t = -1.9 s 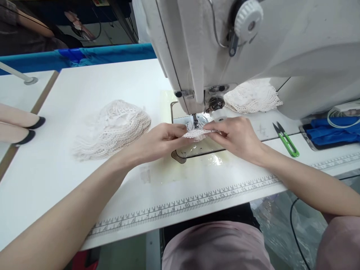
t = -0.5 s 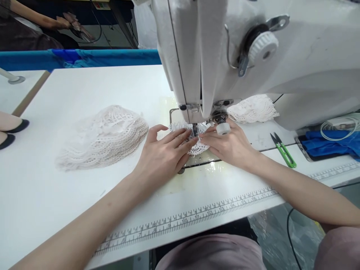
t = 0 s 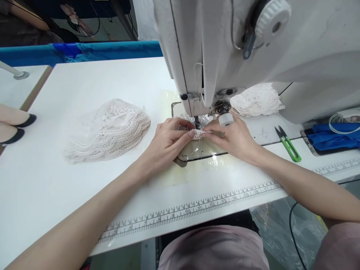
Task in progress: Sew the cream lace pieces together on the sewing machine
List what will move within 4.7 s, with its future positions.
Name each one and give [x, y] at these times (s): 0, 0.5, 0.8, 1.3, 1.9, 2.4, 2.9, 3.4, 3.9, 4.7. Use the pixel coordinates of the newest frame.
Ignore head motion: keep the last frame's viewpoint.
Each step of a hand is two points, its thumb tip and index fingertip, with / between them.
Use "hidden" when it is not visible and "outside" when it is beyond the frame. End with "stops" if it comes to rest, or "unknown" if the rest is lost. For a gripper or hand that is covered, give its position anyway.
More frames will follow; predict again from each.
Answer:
cream lace piece: [197, 132] [190, 130] [189, 129] [188, 122] [185, 119] [180, 114] [180, 114] [197, 142] [204, 151] [206, 151]
left hand: [195, 131]/[199, 141] [196, 157]/[204, 146] [194, 152]/[205, 142] [194, 146]/[202, 135] [193, 147]/[203, 137] [193, 142]/[200, 133] [193, 142]/[199, 131] [191, 144]/[188, 141] [195, 148]/[200, 137] [200, 151]/[203, 139]
right hand: [203, 133]/[204, 135] [208, 141]/[204, 146] [208, 136]/[205, 141] [206, 135]/[202, 135] [206, 139]/[203, 135] [205, 135]/[202, 131] [205, 136]/[204, 131] [210, 136]/[202, 133] [217, 135]/[206, 137] [209, 135]/[205, 132]

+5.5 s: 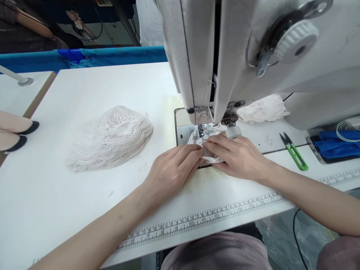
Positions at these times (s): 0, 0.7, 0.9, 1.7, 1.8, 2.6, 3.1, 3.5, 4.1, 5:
cream lace piece: [206, 144] [207, 149] [206, 148] [202, 141] [201, 140] [195, 130] [192, 127] [187, 120] [183, 151] [195, 163]
left hand: [199, 161]/[204, 156] [196, 163]/[207, 150] [196, 160]/[206, 148] [197, 159]/[207, 150] [197, 158]/[207, 149] [200, 156]/[204, 144] [199, 154]/[205, 142] [200, 150]/[201, 134] [199, 171]/[218, 164] [185, 157]/[193, 145]
right hand: [209, 159]/[207, 148] [216, 150]/[210, 157] [217, 148]/[209, 153] [214, 149]/[207, 149] [215, 149]/[207, 149] [215, 144]/[207, 144] [211, 146]/[205, 141] [211, 144]/[210, 139] [218, 139]/[212, 136] [211, 162]/[202, 153]

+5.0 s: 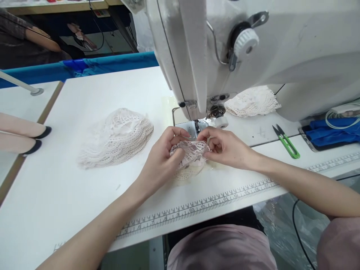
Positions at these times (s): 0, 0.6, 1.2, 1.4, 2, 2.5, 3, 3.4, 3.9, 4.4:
cream lace piece: [191, 155] [190, 155] [187, 159] [188, 159] [189, 163] [191, 164] [190, 163] [190, 160] [193, 186] [198, 150]
left hand: [182, 150]/[189, 139] [189, 152]/[177, 163] [191, 155]/[175, 166] [190, 155]/[175, 167] [191, 156]/[198, 147] [195, 157]/[197, 154] [197, 156]/[195, 156] [193, 153]/[193, 157] [204, 179]/[202, 183] [196, 153]/[196, 138]
right hand: [206, 154]/[197, 146] [204, 150]/[200, 146] [204, 153]/[194, 154] [200, 152]/[198, 154] [205, 155]/[201, 160] [201, 155]/[202, 159] [195, 163]/[200, 158] [202, 152]/[200, 154] [212, 177]/[211, 180] [206, 139]/[204, 143]

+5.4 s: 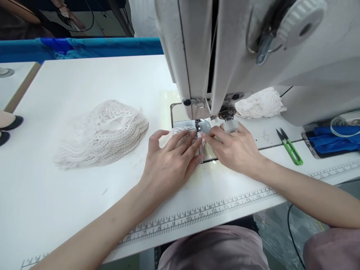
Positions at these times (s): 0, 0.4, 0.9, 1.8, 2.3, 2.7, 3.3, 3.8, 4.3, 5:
cream lace piece: [186, 137] [183, 135] [184, 133] [196, 146] [196, 135] [197, 142] [187, 137] [186, 136] [185, 136] [184, 133]
left hand: [199, 153]/[205, 142] [200, 153]/[204, 140] [200, 152]/[205, 139] [178, 145]/[190, 149] [199, 141]/[199, 142] [201, 149]/[199, 151] [197, 154]/[204, 146] [197, 153]/[205, 146] [197, 152]/[204, 143] [197, 150]/[205, 143]
right hand: [215, 139]/[207, 137] [215, 139]/[209, 139] [216, 137]/[206, 134] [209, 141]/[204, 144] [206, 129]/[205, 128] [208, 142]/[206, 143] [212, 144]/[209, 148] [213, 145]/[209, 149] [212, 143]/[208, 146] [212, 141]/[208, 145]

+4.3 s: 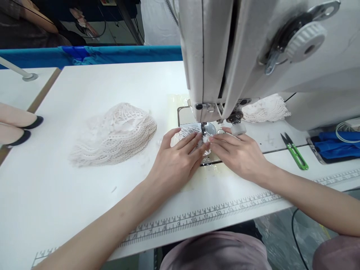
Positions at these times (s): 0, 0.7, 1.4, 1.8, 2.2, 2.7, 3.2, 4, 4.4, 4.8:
cream lace piece: [192, 137] [191, 135] [193, 133] [193, 132] [194, 163] [195, 169] [189, 173] [193, 174] [200, 176] [203, 177]
left hand: [203, 153]/[210, 145] [203, 151]/[211, 145] [201, 150]/[209, 142] [202, 151]/[208, 142] [197, 157]/[195, 145] [198, 149]/[197, 156] [197, 146]/[196, 154] [203, 152]/[202, 154] [195, 160]/[198, 170] [195, 163]/[197, 177]
right hand: [218, 145]/[214, 148] [218, 143]/[214, 147] [217, 141]/[212, 145] [217, 141]/[212, 146] [209, 172]/[209, 174] [212, 175]/[212, 177] [213, 178]/[210, 176] [205, 163]/[209, 157] [217, 155]/[212, 164] [213, 162]/[209, 163]

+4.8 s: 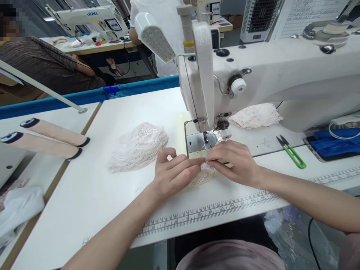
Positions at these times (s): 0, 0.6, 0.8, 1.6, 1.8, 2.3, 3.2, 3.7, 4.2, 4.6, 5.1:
cream lace piece: [204, 173] [202, 178] [201, 178] [205, 173] [207, 174] [204, 176] [198, 181] [199, 185] [201, 185] [203, 183] [198, 184]
green thread snips: [291, 152] [291, 152] [291, 152] [291, 152] [291, 152] [279, 157] [245, 169] [227, 171] [230, 171] [235, 170] [227, 173]
left hand: [197, 163]/[199, 173] [201, 165]/[201, 172] [198, 165]/[199, 172] [200, 167]/[196, 181] [198, 166]/[195, 179] [203, 164]/[206, 159] [208, 161]/[197, 174] [211, 165]/[202, 177] [211, 169]/[212, 172] [210, 170]/[215, 174] [202, 163]/[198, 162]
right hand: [210, 161]/[207, 162] [209, 166]/[208, 171] [209, 169]/[209, 173] [210, 173]/[210, 172] [212, 164]/[212, 163] [278, 152]/[272, 143] [248, 161]/[233, 147] [212, 173]/[213, 162] [214, 173]/[213, 161] [217, 170]/[215, 163] [201, 178]/[211, 161]

